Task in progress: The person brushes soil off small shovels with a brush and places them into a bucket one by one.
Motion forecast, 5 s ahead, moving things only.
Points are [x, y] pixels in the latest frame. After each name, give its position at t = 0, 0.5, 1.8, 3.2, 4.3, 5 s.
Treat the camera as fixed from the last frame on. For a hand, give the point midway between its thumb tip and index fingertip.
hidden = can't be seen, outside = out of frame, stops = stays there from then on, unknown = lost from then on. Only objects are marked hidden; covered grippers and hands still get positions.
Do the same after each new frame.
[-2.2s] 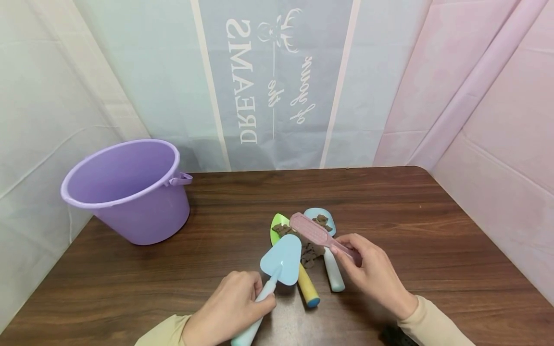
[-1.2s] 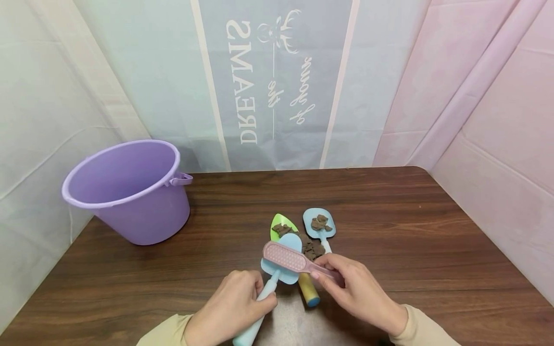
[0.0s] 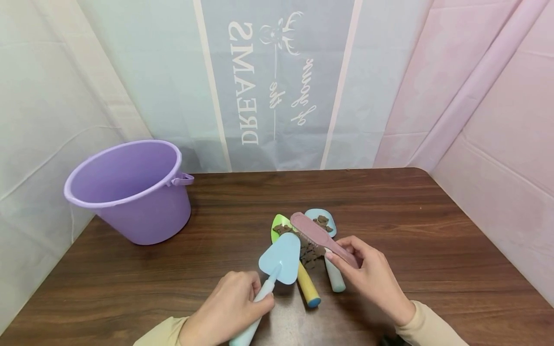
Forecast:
light blue triangular shovel: [274, 274] [269, 267] [279, 267] [283, 269] [284, 276] [254, 252]
pink scrubbing brush: [320, 237] [320, 247] [310, 271] [310, 277] [324, 242] [329, 247]
left hand: [266, 303] [261, 296] [274, 295] [277, 297] [276, 306] [248, 278]
right hand: [337, 255] [334, 263] [323, 286] [324, 291] [344, 264] [350, 268]

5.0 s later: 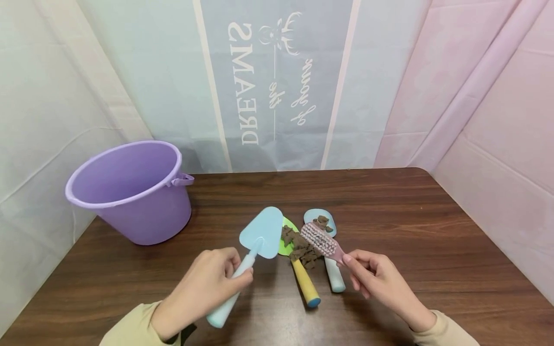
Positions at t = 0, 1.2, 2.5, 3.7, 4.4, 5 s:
light blue triangular shovel: [254, 252] [185, 193] [136, 169] hidden [117, 195] hidden
pink scrubbing brush: [328, 247] [327, 253] [324, 262] stops
left hand: [247, 278] [180, 214] [128, 181] unknown
right hand: [350, 268] [348, 273] [346, 281] stops

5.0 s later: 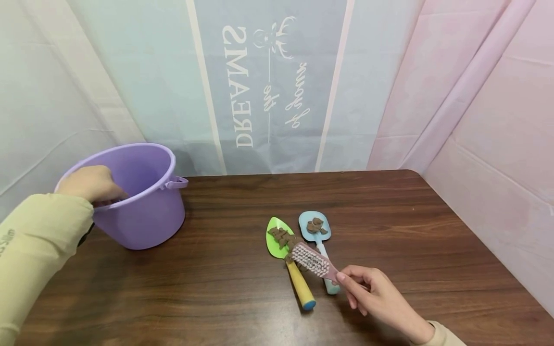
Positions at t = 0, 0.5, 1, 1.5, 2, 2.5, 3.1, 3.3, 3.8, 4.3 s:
green shovel with yellow handle: [291, 265] [291, 265] [291, 265] [291, 265] [291, 265] [291, 265] [292, 265] [292, 265] [281, 261] [272, 257]
left hand: [118, 200] [122, 180] [174, 199] [218, 233] [262, 263] [284, 271] [301, 284] [300, 285] [286, 281] [273, 279]

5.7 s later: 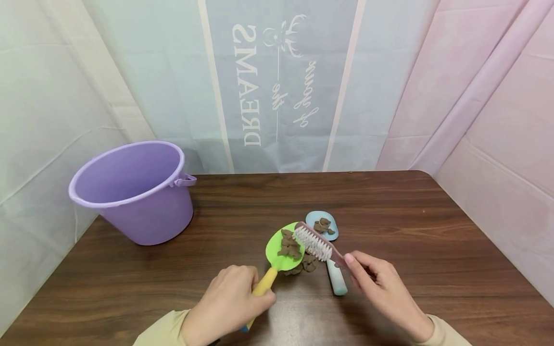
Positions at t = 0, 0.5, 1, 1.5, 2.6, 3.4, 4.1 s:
pink scrubbing brush: [325, 247] [310, 261] [305, 269] [305, 265] [317, 244] [313, 250] [302, 265]
green shovel with yellow handle: [274, 270] [276, 275] [276, 278] [273, 280] [261, 291] [264, 289] [268, 288]
left hand: [265, 301] [265, 308] [265, 313] [262, 314] [248, 326] [251, 323] [257, 322]
right hand: [354, 271] [337, 280] [328, 287] [327, 281] [338, 262] [335, 268] [323, 282]

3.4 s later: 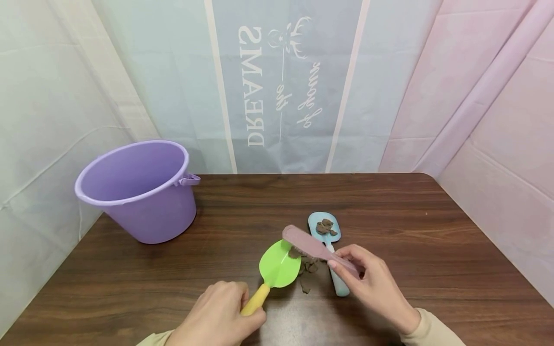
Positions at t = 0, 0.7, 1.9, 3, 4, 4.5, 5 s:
pink scrubbing brush: [315, 248] [304, 262] [322, 237] [300, 262] [322, 234] [319, 240] [305, 271]
green shovel with yellow handle: [267, 285] [270, 285] [263, 282] [270, 281] [265, 281] [262, 268] [271, 262]
left hand: [253, 319] [258, 318] [249, 316] [258, 313] [250, 314] [247, 305] [255, 296]
right hand: [337, 266] [325, 280] [342, 255] [322, 279] [341, 251] [341, 259] [328, 287]

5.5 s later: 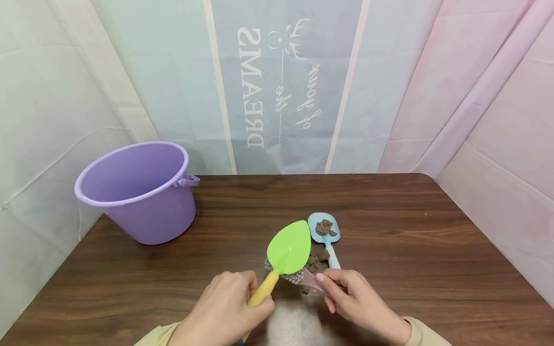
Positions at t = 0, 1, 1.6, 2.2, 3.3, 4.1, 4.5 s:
pink scrubbing brush: [305, 278] [324, 243] [315, 268] [315, 271] [328, 238] [330, 244] [330, 247]
green shovel with yellow handle: [275, 273] [272, 284] [276, 271] [276, 274] [254, 269] [202, 214] [181, 197]
left hand: [260, 307] [256, 320] [260, 306] [261, 311] [241, 303] [190, 246] [172, 223]
right hand: [325, 293] [348, 265] [332, 283] [332, 285] [355, 262] [358, 267] [358, 270]

